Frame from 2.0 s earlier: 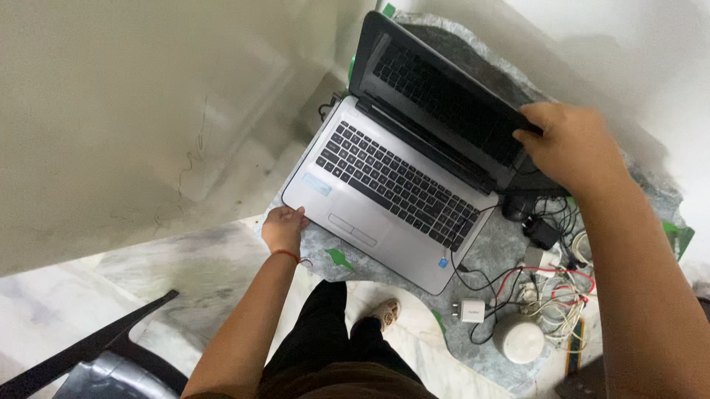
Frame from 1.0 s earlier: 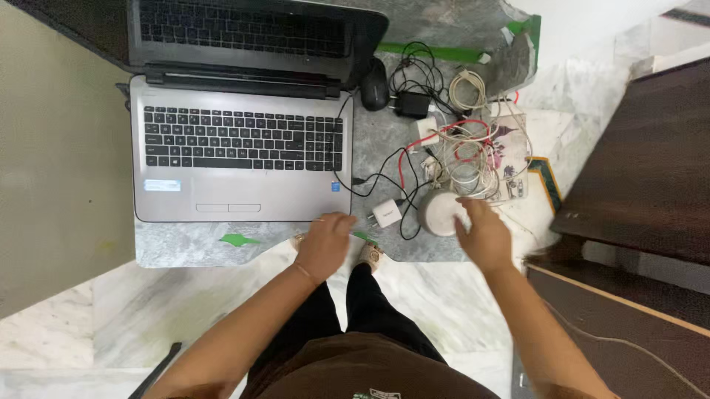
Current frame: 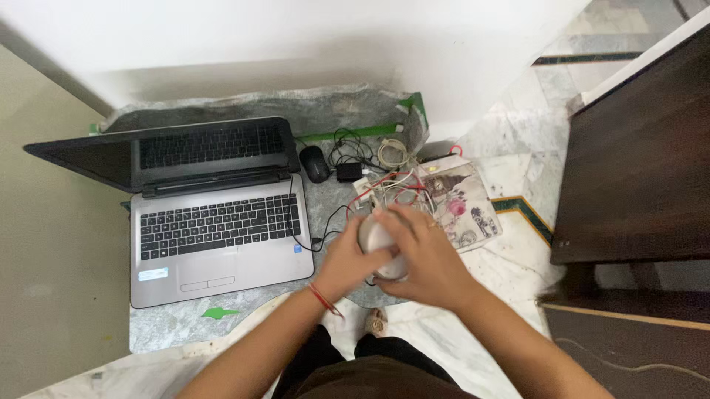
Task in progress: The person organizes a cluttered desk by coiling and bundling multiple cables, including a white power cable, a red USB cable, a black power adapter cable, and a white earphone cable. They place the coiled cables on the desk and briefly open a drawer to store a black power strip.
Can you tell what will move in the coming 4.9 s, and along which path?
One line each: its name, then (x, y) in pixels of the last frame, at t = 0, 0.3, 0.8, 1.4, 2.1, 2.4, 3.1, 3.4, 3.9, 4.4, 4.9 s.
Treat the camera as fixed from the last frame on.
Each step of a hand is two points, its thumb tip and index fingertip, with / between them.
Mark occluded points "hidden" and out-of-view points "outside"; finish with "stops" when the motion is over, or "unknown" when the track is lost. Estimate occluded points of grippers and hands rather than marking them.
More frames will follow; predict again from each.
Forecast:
round white speaker with cord: (382, 239) (451, 202) (628, 145) (308, 193) (198, 135) (265, 196) (260, 98) (282, 128) (291, 106) (263, 127) (289, 155)
left hand: (395, 252)/(374, 217) (423, 204)/(417, 154) (573, 156)/(524, 68) (314, 213)/(307, 149) (239, 158)/(181, 102) (279, 213)/(266, 150) (262, 109)/(222, 75) (294, 138)/(261, 90) (272, 110)/(265, 74) (272, 123)/(236, 92) (267, 154)/(274, 115)
right hand: (382, 282)/(384, 215) (467, 177)/(423, 151) (401, 155)/(408, 106) (416, 148)/(411, 138) (286, 202)/(295, 187) (303, 131)/(302, 119) (319, 163)/(311, 161) (331, 130)/(329, 122) (320, 85)/(310, 85) (315, 163)/(322, 156) (315, 92)/(302, 93)

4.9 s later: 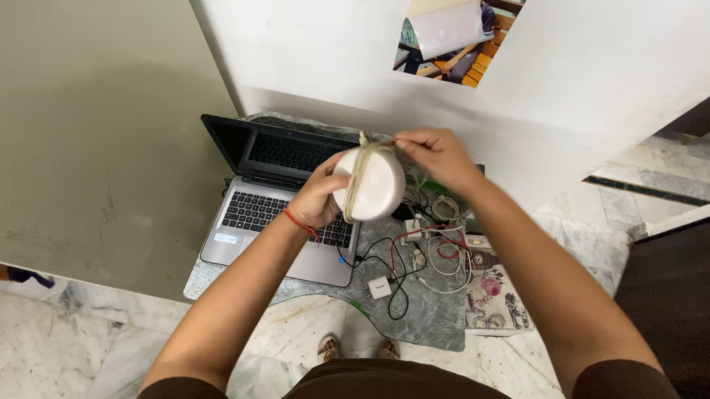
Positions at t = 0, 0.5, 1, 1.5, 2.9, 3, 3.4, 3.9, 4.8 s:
round white speaker with cord: (369, 183) (349, 150) (352, 161) (363, 163) (341, 200) (340, 202) (329, 206) (327, 223) (350, 225)
large white power adapter: (413, 228) (413, 228) (413, 228) (413, 228) (375, 235) (375, 235) (387, 194) (446, 176) (395, 187)
left hand: (355, 178)/(366, 156) (346, 151)/(328, 133) (355, 162)/(333, 139) (368, 170)/(347, 140) (334, 187)/(337, 185) (332, 190)/(335, 187) (327, 198)/(323, 189) (330, 220)/(321, 200) (355, 204)/(353, 190)
right hand: (399, 147)/(389, 146) (370, 207)/(370, 208) (393, 204)/(392, 207) (398, 170)/(394, 163) (375, 251)/(380, 233) (378, 253)/(378, 238) (386, 213)/(384, 196) (447, 177)/(452, 170) (380, 203)/(376, 202)

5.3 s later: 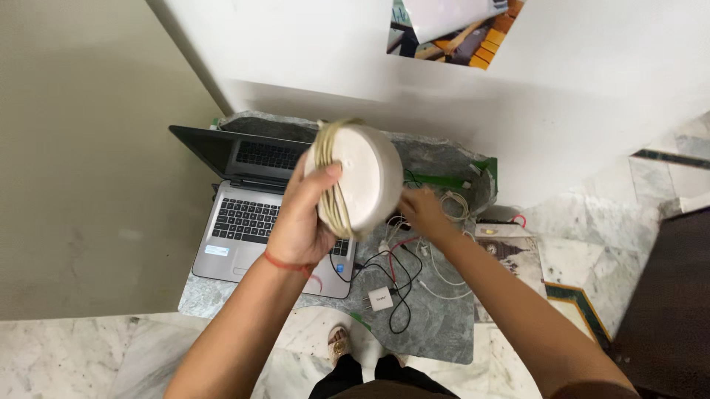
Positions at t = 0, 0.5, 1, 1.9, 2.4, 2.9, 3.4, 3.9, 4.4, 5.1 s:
round white speaker with cord: (354, 180) (340, 167) (379, 214) (393, 249) (384, 261) (431, 279) outside outside outside outside
large white power adapter: (402, 244) (410, 311) (469, 230) (445, 226) (426, 223) hidden hidden hidden hidden hidden
left hand: (335, 169)/(341, 140) (335, 156)/(316, 147) (372, 198)/(387, 179) (396, 249)/(387, 211) (369, 238)/(394, 224) (439, 283)/(428, 243) outside outside outside outside
right hand: (393, 202)/(391, 205) (393, 282)/(394, 290) (459, 173)/(459, 205) (451, 244)/(430, 233) (424, 248)/(404, 213) (448, 275)/(457, 246) outside outside outside outside

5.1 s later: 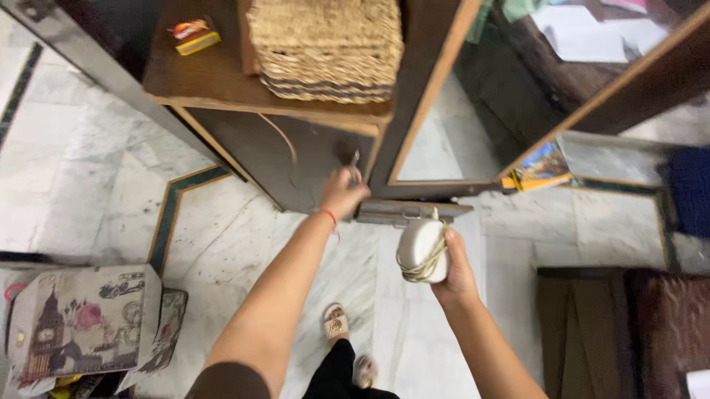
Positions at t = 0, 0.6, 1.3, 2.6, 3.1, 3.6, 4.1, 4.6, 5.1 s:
round white speaker with cord: (423, 250) (335, 179) (357, 121) hidden hidden hidden hidden hidden hidden
dark wooden cabinet door: (291, 161) (234, 170) (253, 180) (225, 351) (225, 351) hidden hidden hidden hidden
left hand: (367, 190)/(359, 180) (248, 233)/(236, 232) (262, 235)/(240, 234) outside outside outside outside outside outside
right hand: (452, 232)/(438, 224) (338, 161)/(346, 159) (357, 104)/(368, 102) unknown

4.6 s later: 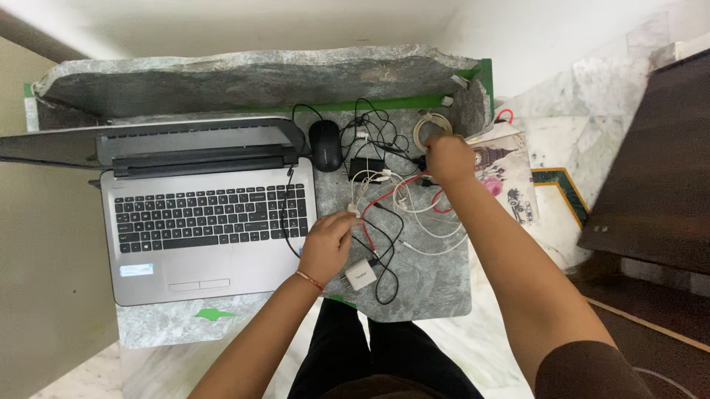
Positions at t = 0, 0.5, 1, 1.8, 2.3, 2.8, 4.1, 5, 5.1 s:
red USB cable: (399, 188) (399, 188) (399, 188) (399, 188) (399, 188) (431, 204) outside outside outside
white wired earphones: (410, 208) (410, 208) (392, 198) (360, 171) (387, 178) (312, 188) (436, 261) stops
left hand: (349, 232)/(360, 222) (342, 226)/(353, 216) (333, 220)/(339, 205) (395, 216)/(378, 172) (419, 231)/(420, 200) (311, 181)/(326, 193) unknown
right hand: (433, 151)/(429, 148) (394, 147)/(391, 142) (372, 166)/(372, 160) (369, 144)/(368, 142) (399, 135)/(400, 134) (459, 181)/(474, 167) unknown

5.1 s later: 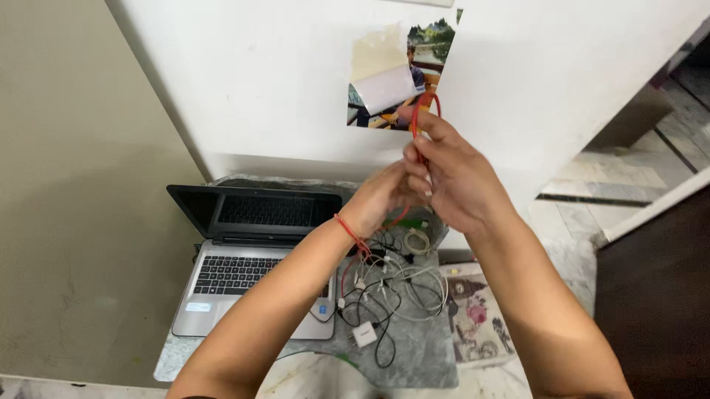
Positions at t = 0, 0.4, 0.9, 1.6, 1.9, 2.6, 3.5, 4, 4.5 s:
red USB cable: (423, 127) (429, 126) (420, 201) (427, 218) (428, 214) (446, 200) (432, 219) (465, 186) (402, 249)
left hand: (403, 155)/(418, 166) (402, 178)/(415, 178) (417, 202)/(405, 207) (425, 185)/(416, 198) (428, 215)/(431, 220) (397, 179)/(395, 178) (413, 222)/(399, 225) (410, 213)/(406, 240) (403, 199)/(395, 225)
right hand: (418, 143)/(402, 118) (424, 143)/(424, 118) (425, 202)/(419, 193) (436, 209)/(423, 200) (440, 202)/(433, 187) (439, 216)/(428, 197) (416, 229)/(418, 223) (455, 193)/(444, 187) (402, 237)/(401, 260)

